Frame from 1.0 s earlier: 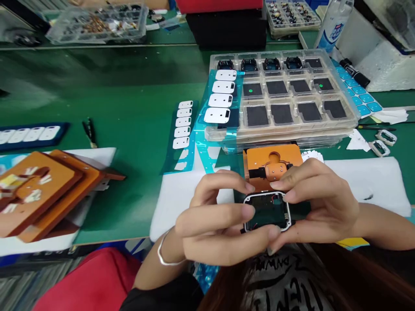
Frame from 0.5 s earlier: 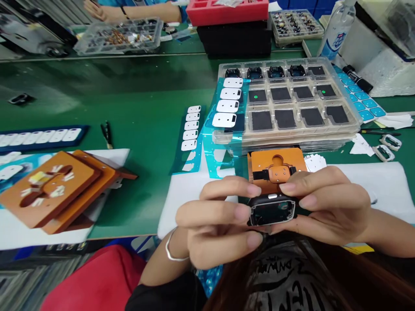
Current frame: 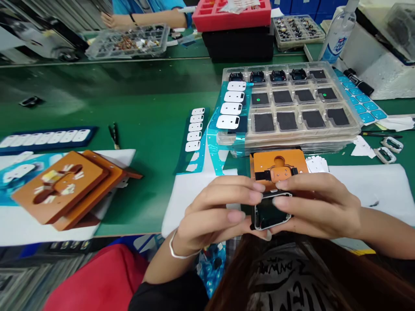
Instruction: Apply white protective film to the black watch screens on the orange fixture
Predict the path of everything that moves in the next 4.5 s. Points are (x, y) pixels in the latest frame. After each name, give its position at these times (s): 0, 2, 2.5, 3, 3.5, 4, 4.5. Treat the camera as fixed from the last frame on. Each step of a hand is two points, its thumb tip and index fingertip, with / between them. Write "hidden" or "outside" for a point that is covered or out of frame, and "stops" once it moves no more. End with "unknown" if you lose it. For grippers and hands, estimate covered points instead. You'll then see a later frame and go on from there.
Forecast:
black watch case: (272, 212) hidden hidden (307, 148) (300, 147) (281, 173) (283, 174)
blue sheet with white films: (233, 109) (238, 113) (290, 140) (274, 135) (221, 110) (234, 99) (236, 97)
left hand: (262, 231)/(242, 220) (241, 128)/(227, 118) (297, 161)/(282, 160) (285, 168)/(287, 171) (218, 116)/(216, 117) (220, 117)/(208, 106) (220, 114)/(227, 109)

